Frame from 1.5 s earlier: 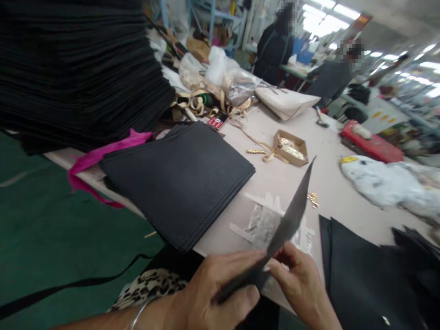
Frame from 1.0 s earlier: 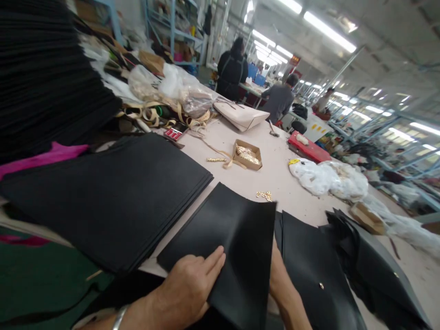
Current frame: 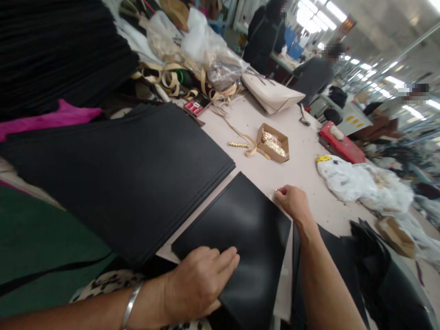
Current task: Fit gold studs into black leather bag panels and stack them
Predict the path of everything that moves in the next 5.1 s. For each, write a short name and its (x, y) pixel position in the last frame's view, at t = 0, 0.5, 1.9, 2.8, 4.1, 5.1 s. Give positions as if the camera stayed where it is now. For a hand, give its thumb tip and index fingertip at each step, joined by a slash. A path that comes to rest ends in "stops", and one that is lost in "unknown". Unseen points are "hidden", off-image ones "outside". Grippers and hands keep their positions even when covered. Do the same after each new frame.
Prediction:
black leather panel: (241, 243) (247, 236) (234, 228) (329, 281) stops
black leather panel: (134, 174) (134, 174) (134, 174) (134, 174) (102, 218) (89, 219)
gold stud: hidden (244, 249) (233, 239) (338, 302) stops
gold stud: hidden hidden hidden (221, 291) hidden (103, 209)
left hand: (219, 295)/(239, 260) (223, 294)/(235, 266) (210, 273)/(236, 274) (217, 241)/(244, 255) outside/(43, 221) (21, 223)/(84, 212)
right hand: (279, 193)/(277, 196) (242, 256)/(241, 257) (276, 254)/(280, 242) (377, 307)/(377, 294) (137, 198)/(139, 199) (92, 211)/(119, 207)

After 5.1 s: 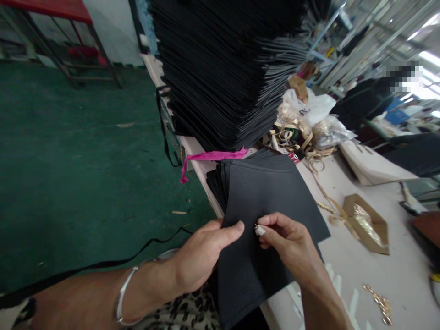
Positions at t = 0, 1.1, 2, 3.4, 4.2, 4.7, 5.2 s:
black leather panel: (260, 234) (317, 319) (316, 314) (318, 307) (320, 311) (310, 300) outside
gold stud: (256, 226) hidden hidden outside outside (320, 328) outside
left hand: (247, 224)/(254, 226) outside outside outside outside outside outside

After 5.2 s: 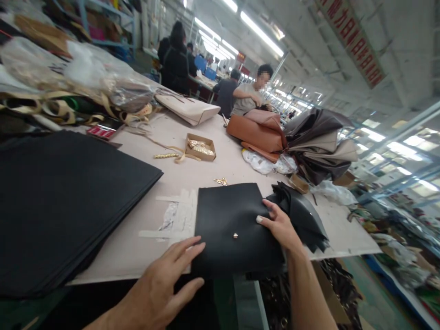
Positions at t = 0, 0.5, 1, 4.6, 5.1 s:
black leather panel: (232, 227) (262, 232) (260, 230) hidden hidden
stack of studded black leather panels: (261, 261) (263, 240) (263, 237) hidden hidden
strip of gold studs: (164, 156) (164, 156) (164, 156) (164, 156) (150, 173)
gold stud: (235, 237) (270, 240) (267, 238) hidden hidden
left hand: (194, 276)/(204, 247) (249, 240)/(233, 228) (255, 227)/(248, 220) unknown
right hand: (257, 217)/(262, 201) (285, 226)/(289, 225) (279, 223)/(281, 232) (176, 166)/(170, 159) (163, 160)/(160, 157)

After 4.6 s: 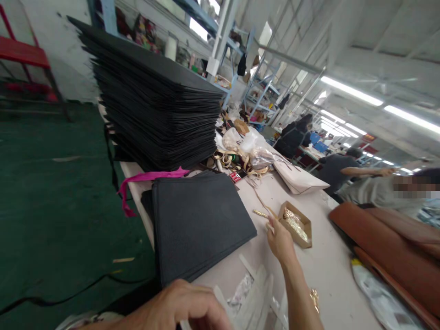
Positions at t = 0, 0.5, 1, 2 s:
strip of gold studs: (261, 214) (253, 231) (234, 271) outside
right hand: (271, 230)/(269, 218) (263, 216)/(261, 211) (232, 266)/(242, 238) outside/(203, 318)

